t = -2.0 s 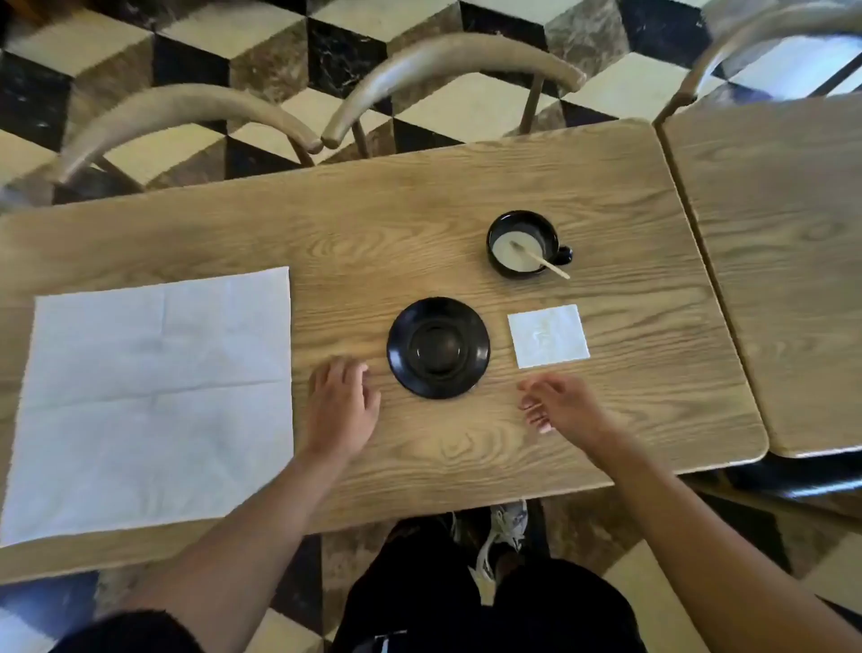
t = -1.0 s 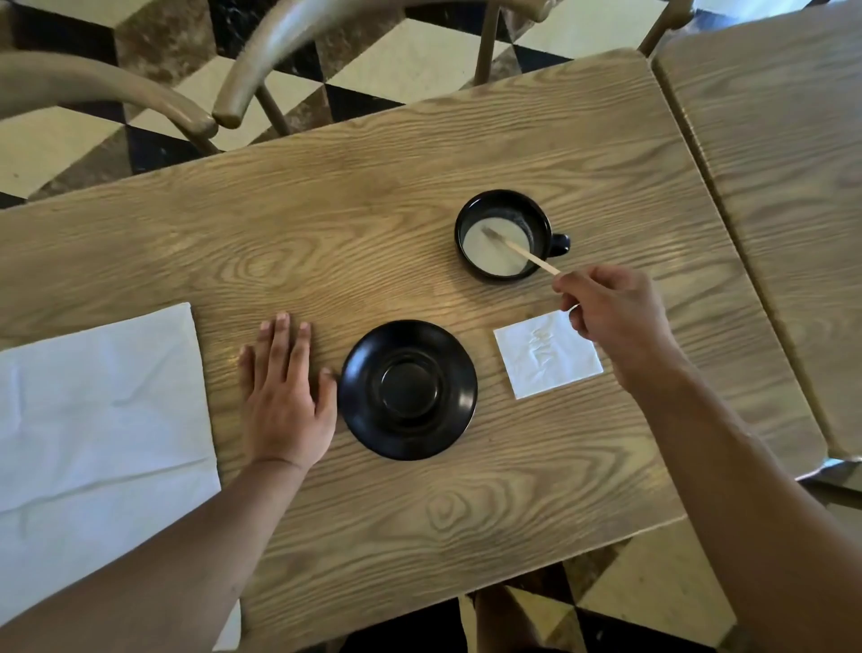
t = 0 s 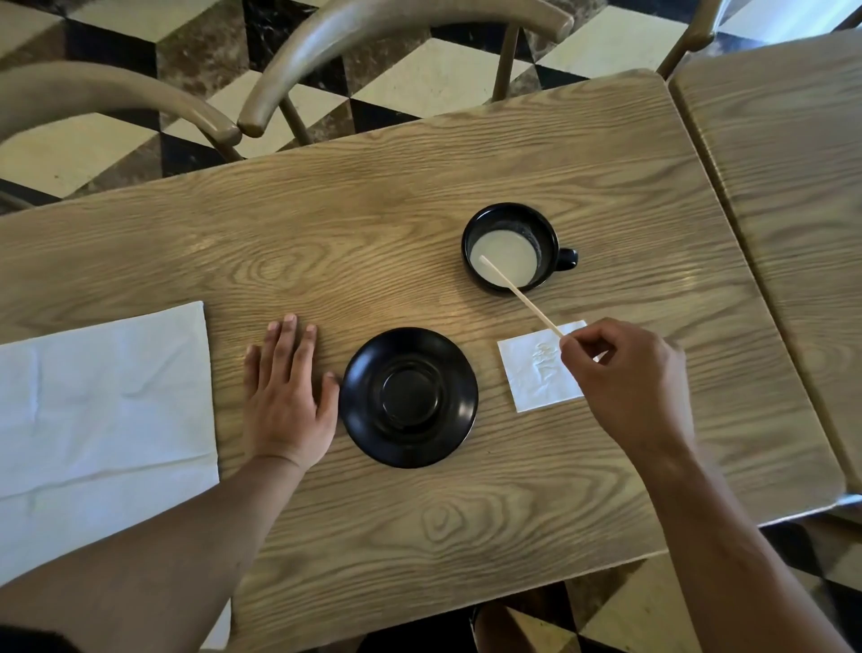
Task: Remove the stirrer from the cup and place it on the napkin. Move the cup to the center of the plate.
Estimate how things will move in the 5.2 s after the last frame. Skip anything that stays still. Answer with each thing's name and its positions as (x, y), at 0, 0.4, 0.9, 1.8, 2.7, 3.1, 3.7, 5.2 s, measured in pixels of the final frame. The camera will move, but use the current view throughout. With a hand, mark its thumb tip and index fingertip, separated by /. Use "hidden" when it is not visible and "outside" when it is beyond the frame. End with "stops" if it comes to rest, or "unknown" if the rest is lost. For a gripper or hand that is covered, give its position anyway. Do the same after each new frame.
wooden stirrer: (523, 296) (534, 310) (576, 367) (569, 405) (565, 397) (564, 442) stops
black cup: (510, 248) (510, 248) (510, 248) (510, 248) (510, 248) (510, 248) (512, 248) (410, 341)
right hand: (570, 340)/(568, 352) (571, 359)/(568, 370) (591, 429)/(591, 428) (585, 458)/(587, 459) (573, 432)/(579, 434) (592, 256)/(571, 250) (566, 248)/(562, 270) (470, 333)/(479, 363)

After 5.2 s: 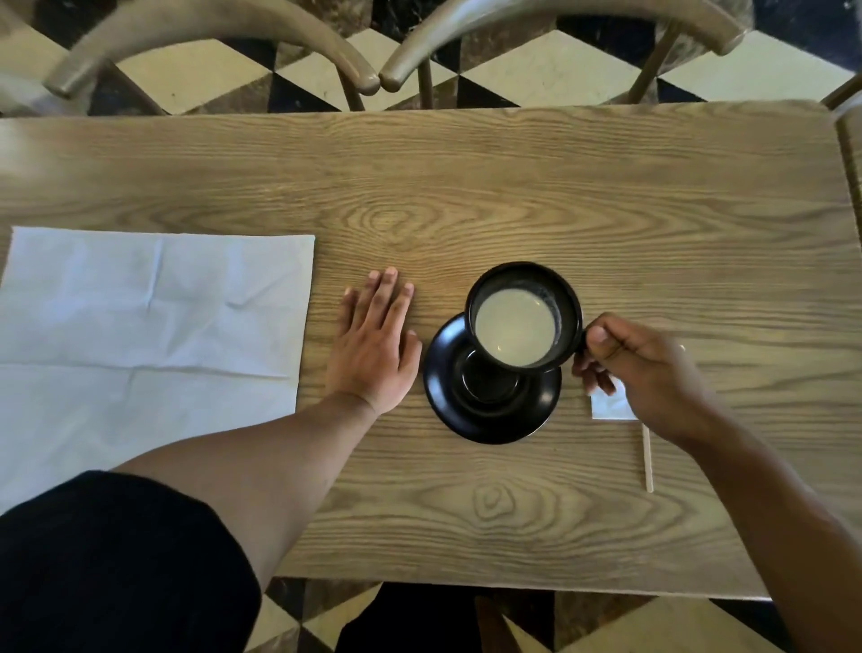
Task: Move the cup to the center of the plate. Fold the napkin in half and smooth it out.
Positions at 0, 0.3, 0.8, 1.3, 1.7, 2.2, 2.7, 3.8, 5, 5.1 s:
black cup: (523, 318) (500, 361) (497, 368) stops
left hand: (409, 330)/(401, 284) (407, 328)/(401, 283) (406, 329)/(401, 284) (408, 330)/(401, 284) (409, 329)/(400, 283) (407, 329)/(400, 285) (408, 327)/(400, 284) (371, 551)/(367, 487) outside outside
right hand: (593, 324)/(580, 358) (565, 362)/(560, 393) (558, 368)/(558, 399) (554, 363)/(553, 393) (557, 361)/(555, 385) (557, 359)/(553, 383) (570, 353)/(558, 353) (523, 594)/(516, 606) outside outside

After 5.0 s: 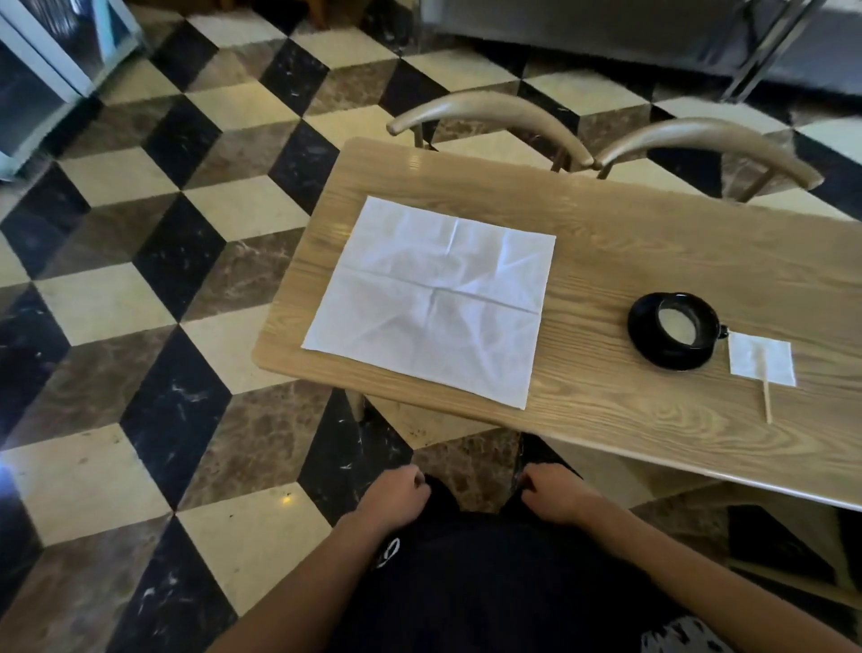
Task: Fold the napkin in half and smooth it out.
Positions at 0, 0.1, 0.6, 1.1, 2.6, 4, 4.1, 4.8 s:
left hand: (427, 484)/(423, 488) (418, 474)/(415, 478) (395, 407)/(391, 413) (399, 319)/(400, 313) (393, 239)/(391, 208) (394, 241)/(392, 211) (396, 241)/(392, 211) (373, 269)/(373, 246)
right hand: (523, 491)/(524, 491) (510, 479)/(514, 481) (472, 392)/(464, 388) (487, 319)/(480, 316) (472, 247)/(493, 224) (488, 268)/(514, 245) (494, 269)/(520, 245) (380, 263)/(394, 242)

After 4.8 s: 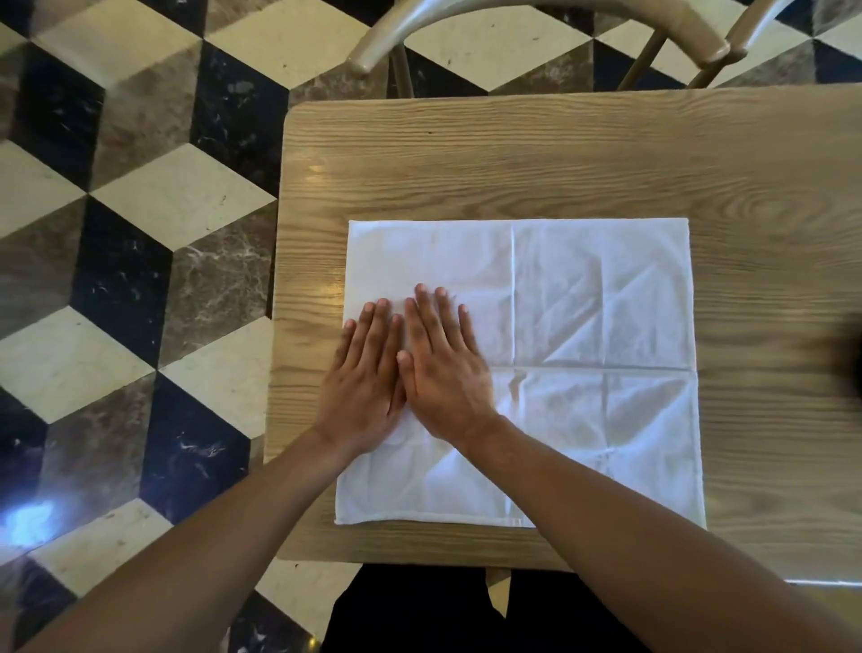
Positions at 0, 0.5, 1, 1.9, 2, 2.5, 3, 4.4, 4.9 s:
left hand: (402, 362)/(389, 316) (407, 370)/(388, 315) (409, 371)/(390, 315) (407, 370)/(388, 314) (407, 368)/(381, 314) (508, 443)/(497, 395) (433, 458)/(406, 401) (341, 527)/(348, 509) (328, 459)/(331, 462)
right hand: (411, 348)/(422, 301) (544, 357)/(572, 304) (554, 352)/(594, 309) (617, 404)/(651, 351) (616, 401)/(650, 350) (531, 421)/(547, 376) (606, 441)/(644, 386) (686, 534)/(679, 520) (721, 468)/(726, 456)

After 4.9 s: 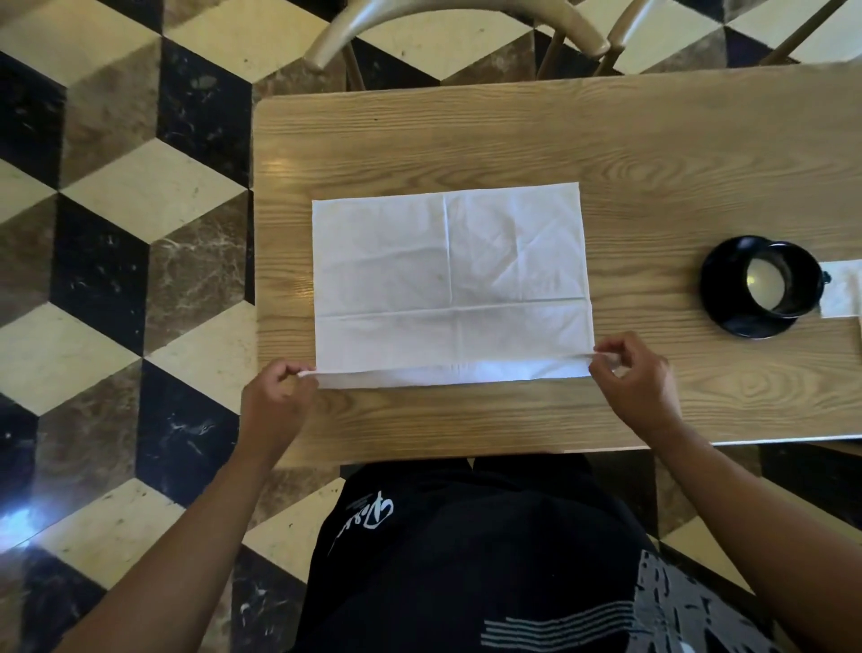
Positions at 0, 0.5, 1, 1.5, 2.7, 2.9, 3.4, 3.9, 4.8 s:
white cloth napkin: (453, 299) (451, 272) (451, 253) (450, 247) (447, 242) (448, 243) (447, 248) stops
left hand: (307, 373)/(310, 378) (304, 297)/(311, 290) (301, 222)/(306, 222) (306, 201)/(310, 200) (342, 276)/(329, 241) (340, 280)/(326, 245) (353, 289)/(323, 248) (353, 288)/(324, 247) (352, 241)/(326, 208)
right hand: (597, 358)/(599, 347) (596, 273)/(598, 263) (588, 203)/(585, 205) (571, 176)/(570, 176) (376, 264)/(377, 235) (339, 275)/(340, 241) (390, 286)/(408, 242) (514, 268)/(537, 225) (364, 232)/(371, 193)

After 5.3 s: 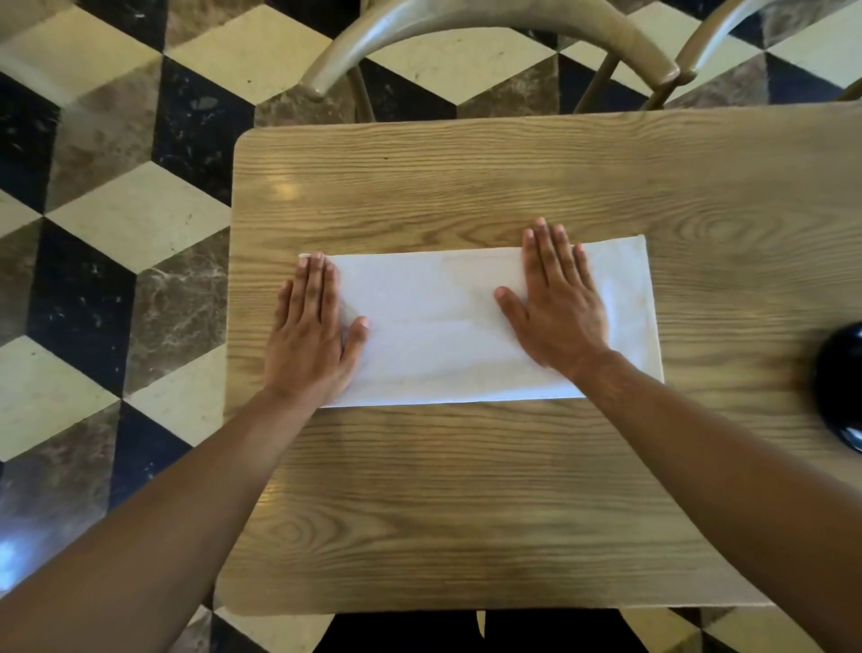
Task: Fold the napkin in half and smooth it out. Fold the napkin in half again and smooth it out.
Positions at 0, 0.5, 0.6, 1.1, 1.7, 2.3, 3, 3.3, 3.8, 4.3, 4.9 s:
white cloth napkin: (474, 324) (474, 324) (470, 325) (470, 323) (479, 324) (496, 341) (561, 413) (518, 374) hidden (628, 240) (476, 496)
left hand: (357, 318)/(320, 264) (361, 318)/(321, 265) (361, 317)/(322, 265) (562, 403)/(566, 384) (628, 403)/(624, 388) (666, 395)/(652, 391) (582, 386)/(561, 424) (437, 213)/(402, 301) unknown
right hand: (504, 290)/(536, 236) (567, 280)/(600, 231) (583, 276)/(606, 233) (662, 366)/(664, 362) (665, 398)/(661, 412) (694, 405)/(661, 358) (723, 377)/(716, 372) (774, 271)/(772, 281) unknown

